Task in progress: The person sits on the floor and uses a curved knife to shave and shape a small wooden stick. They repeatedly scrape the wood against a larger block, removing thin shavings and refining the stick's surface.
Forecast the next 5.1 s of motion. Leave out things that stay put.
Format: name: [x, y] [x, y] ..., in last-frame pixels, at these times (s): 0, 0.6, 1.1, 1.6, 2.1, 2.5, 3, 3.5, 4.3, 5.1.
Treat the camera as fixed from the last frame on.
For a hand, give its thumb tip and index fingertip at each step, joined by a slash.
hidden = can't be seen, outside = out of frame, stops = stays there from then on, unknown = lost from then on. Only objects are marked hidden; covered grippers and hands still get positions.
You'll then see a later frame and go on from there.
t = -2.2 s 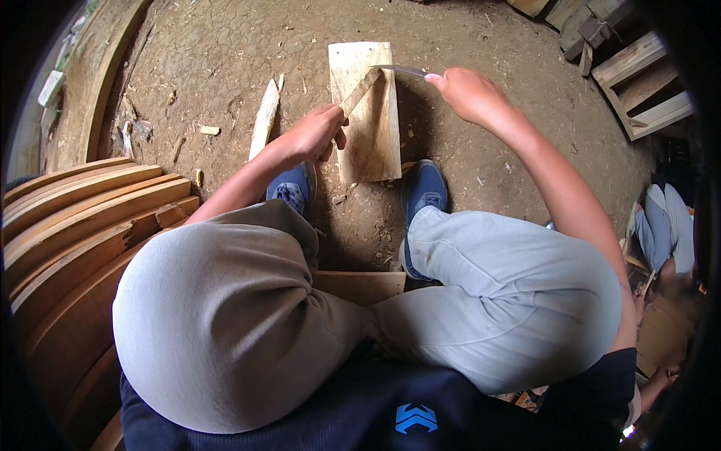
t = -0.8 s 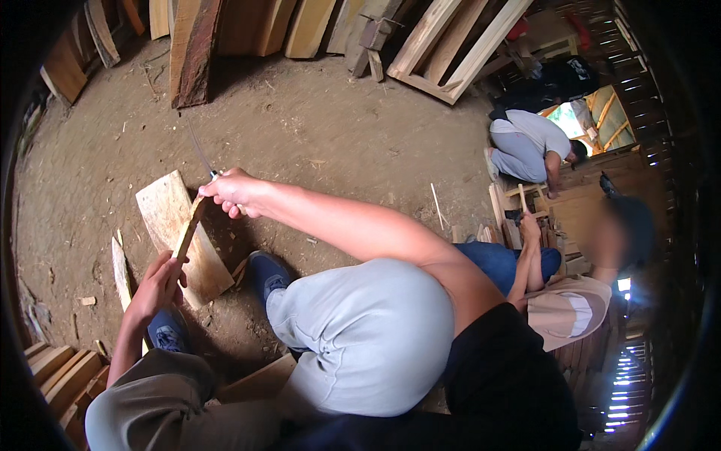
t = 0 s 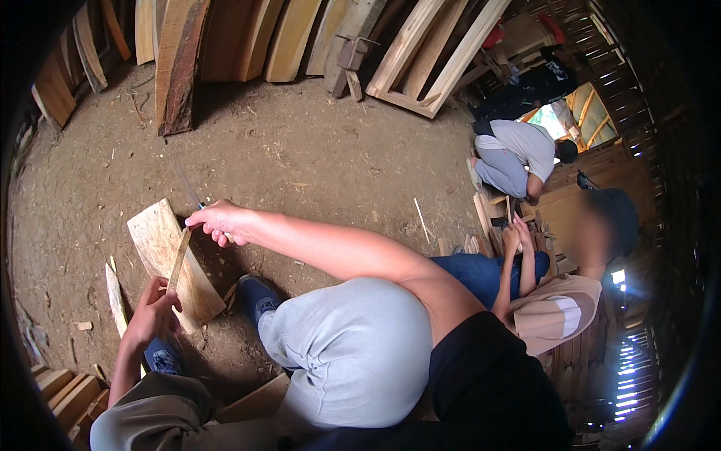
small wooden stick: [177, 268] [168, 272] [166, 274] [165, 282] [170, 283] [172, 282] [170, 280] [173, 282] stops
curved knife: [198, 203] [190, 203] [188, 211] [201, 235] [192, 235] [186, 232] [189, 229] [190, 232] [189, 231] [194, 230]
left hand: [171, 290]/[171, 287] [166, 299]/[167, 277] [172, 284]/[175, 285] [169, 278]/[174, 297] [172, 275]/[179, 290] [173, 275]/[182, 288] [173, 275]/[183, 295] [179, 275]/[184, 292] stops
right hand: [189, 222]/[196, 226] [181, 226]/[192, 227] [195, 214]/[209, 227] [206, 234]/[232, 238] [199, 235]/[226, 238] [203, 239]/[213, 235] [198, 228]/[218, 225] [194, 233]/[222, 226] [209, 235]/[214, 232] [195, 230]/[221, 226]

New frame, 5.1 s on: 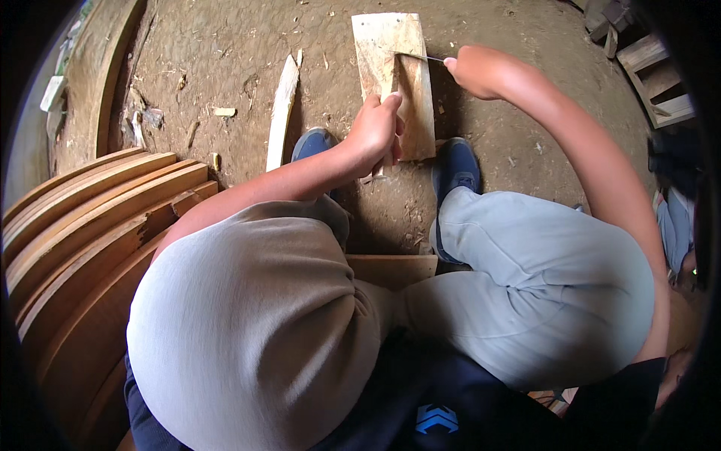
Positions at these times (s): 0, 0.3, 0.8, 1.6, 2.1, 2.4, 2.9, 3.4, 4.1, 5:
small wooden stick: [386, 101] [384, 102] [386, 102] [388, 101] [388, 98] [388, 99] [386, 103] [384, 95] [386, 100] [373, 95]
curved knife: [439, 61] [440, 60] [436, 59] [443, 62] [437, 55] [442, 61] [439, 58] [428, 50] [438, 62] [413, 55]
left hand: [396, 97]/[393, 115] [395, 95]/[390, 109] [394, 94]/[387, 111] [399, 96]/[392, 112] [398, 94]/[391, 110] [398, 96]/[391, 113] [399, 95]/[392, 110] [396, 90]/[392, 105] [401, 95]/[392, 112] [385, 86]/[383, 103]
right hand: [443, 61]/[471, 75] [449, 60]/[477, 74] [448, 66]/[469, 81] [450, 62]/[481, 75] [460, 69]/[461, 68] [450, 61]/[475, 74] [452, 66]/[472, 76] [467, 100]/[460, 73] [453, 67]/[471, 79] [449, 79]/[443, 64]

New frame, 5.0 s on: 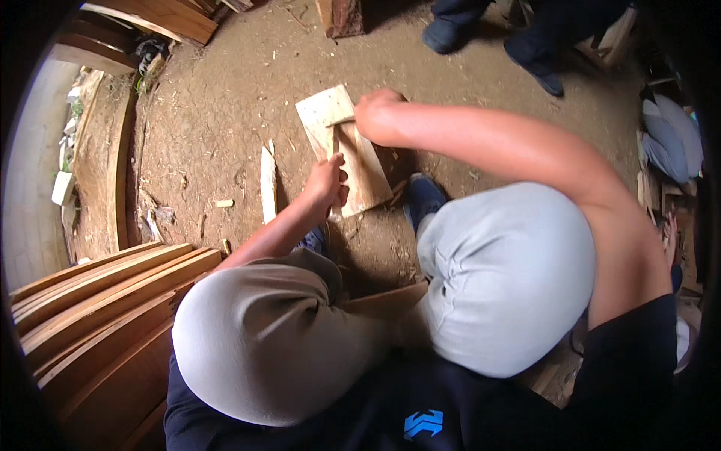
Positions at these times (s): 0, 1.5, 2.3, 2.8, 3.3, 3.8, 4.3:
small wooden stick: [333, 161] [349, 166] [350, 169] [347, 169] stops
curved knife: [354, 118] [370, 121] stops
left hand: [339, 151]/[344, 165] [353, 150]/[353, 165] [357, 153]/[354, 161] [354, 153]/[351, 161] stops
right hand: [387, 128]/[380, 117] [374, 121]/[395, 130] [376, 118]/[402, 124] [371, 119]/[401, 121] [375, 117]/[404, 121] [376, 123]/[408, 121] [378, 116]/[397, 117]

